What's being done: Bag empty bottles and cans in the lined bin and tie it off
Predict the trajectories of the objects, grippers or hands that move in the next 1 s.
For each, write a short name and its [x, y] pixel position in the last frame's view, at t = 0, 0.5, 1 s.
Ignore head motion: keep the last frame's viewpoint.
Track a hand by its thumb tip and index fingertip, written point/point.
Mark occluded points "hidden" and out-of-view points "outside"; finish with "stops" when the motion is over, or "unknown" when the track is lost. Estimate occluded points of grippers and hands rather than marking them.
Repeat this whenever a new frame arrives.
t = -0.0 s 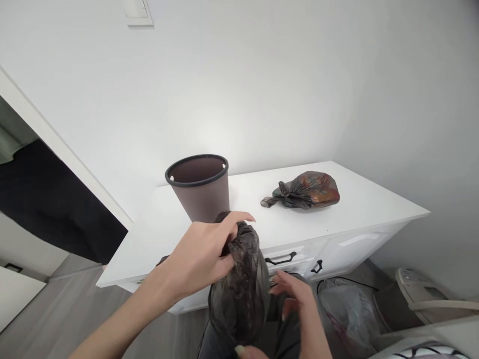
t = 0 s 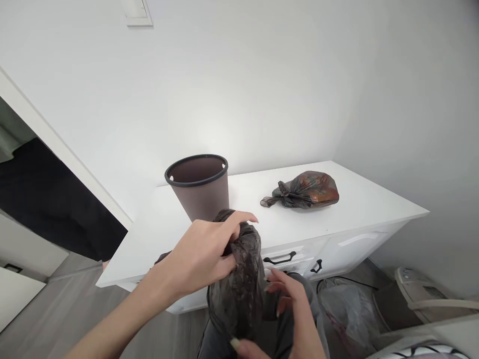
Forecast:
empty black bin liner: [237, 277] [257, 296] [275, 296]
left hand: [228, 246]/[251, 223] [235, 219]/[260, 193] [261, 331]/[255, 316]
right hand: [255, 311]/[268, 274] [285, 294]/[277, 287] unknown

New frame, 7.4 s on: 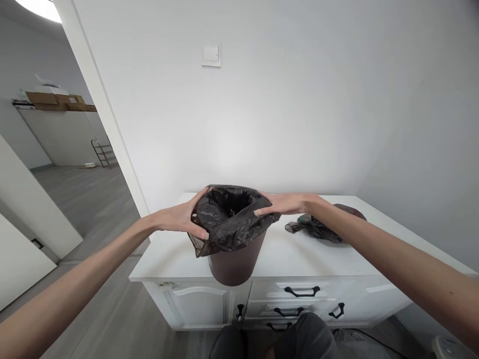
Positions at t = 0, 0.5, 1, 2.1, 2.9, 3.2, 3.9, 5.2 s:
brown plastic waste bin: [233, 242] [233, 242] [233, 242] [239, 222] [298, 193] [299, 194] [304, 191] [304, 191]
empty black bin liner: [231, 217] [234, 220] [233, 227] [230, 214] [294, 184] [295, 185] [303, 183] [303, 183]
left hand: [210, 238]/[218, 186] [213, 256]/[220, 221] [211, 267]/[209, 231] [187, 243]/[182, 233] stops
right hand: [251, 213]/[244, 193] [264, 257]/[250, 237] [276, 247]/[258, 234] [246, 220]/[257, 218] [298, 182]/[303, 180] [301, 182]/[304, 178] [274, 238]/[273, 238] [277, 239]/[275, 237]

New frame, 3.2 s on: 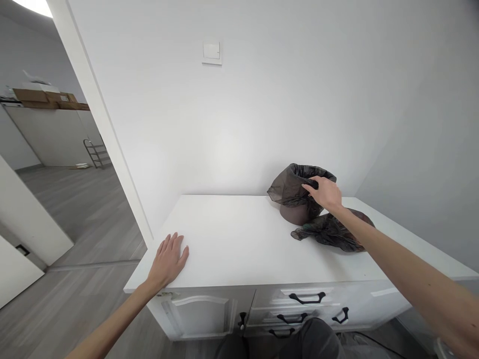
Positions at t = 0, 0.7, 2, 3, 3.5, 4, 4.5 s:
translucent black bag with tie handles: [335, 231] [335, 231] [335, 231] [335, 231] [335, 231] [335, 231] [352, 226]
right hand: [306, 184]/[309, 180] [280, 243]/[278, 242] [283, 243]/[280, 241] [282, 240]/[280, 240] [282, 240]/[280, 241] [284, 239]/[283, 239] [318, 238]/[328, 231]

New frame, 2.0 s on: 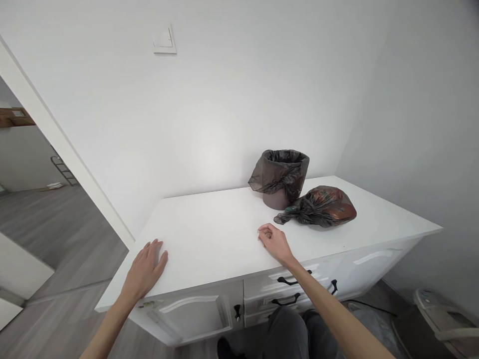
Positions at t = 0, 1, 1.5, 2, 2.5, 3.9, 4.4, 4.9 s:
translucent black bag with tie handles: [323, 206] [323, 206] [323, 206] [323, 206] [320, 205] [245, 220] [239, 215] [246, 213]
left hand: [166, 253]/[162, 244] [166, 252]/[161, 243] [167, 251]/[162, 243] [167, 252]/[162, 243] [166, 252]/[161, 244] [166, 254]/[163, 246] [195, 250]/[203, 240] [231, 230]/[230, 233]
right hand: [262, 234]/[259, 232] [260, 230]/[259, 231] [261, 231]/[259, 232] [261, 229]/[262, 230] [294, 223]/[305, 213] [240, 253]/[238, 246] [241, 240]/[245, 232] [240, 238]/[244, 239]

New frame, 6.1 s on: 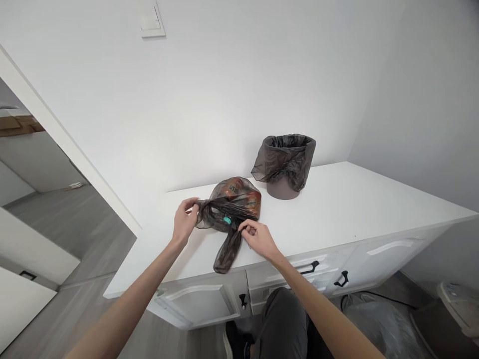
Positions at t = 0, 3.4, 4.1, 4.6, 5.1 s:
translucent black bag with tie handles: [231, 209] [229, 224] stops
clear bottle with teal cap: hidden [217, 213] [175, 218] [133, 223] [137, 219]
left hand: [198, 206]/[203, 202] [205, 226]/[197, 229] unknown

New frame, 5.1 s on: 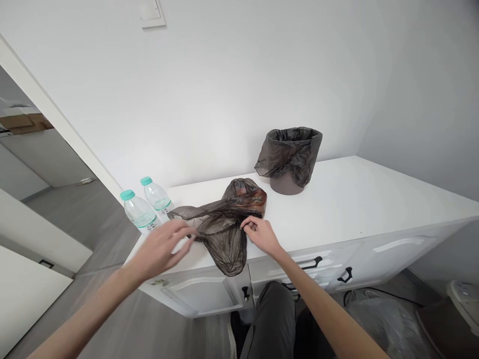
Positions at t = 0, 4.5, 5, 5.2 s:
translucent black bag with tie handles: [231, 220] [224, 227] [217, 234] [222, 233]
right hand: [248, 228]/[242, 230] [255, 219]/[253, 224] [257, 220]/[254, 223] [262, 217]/[257, 218]

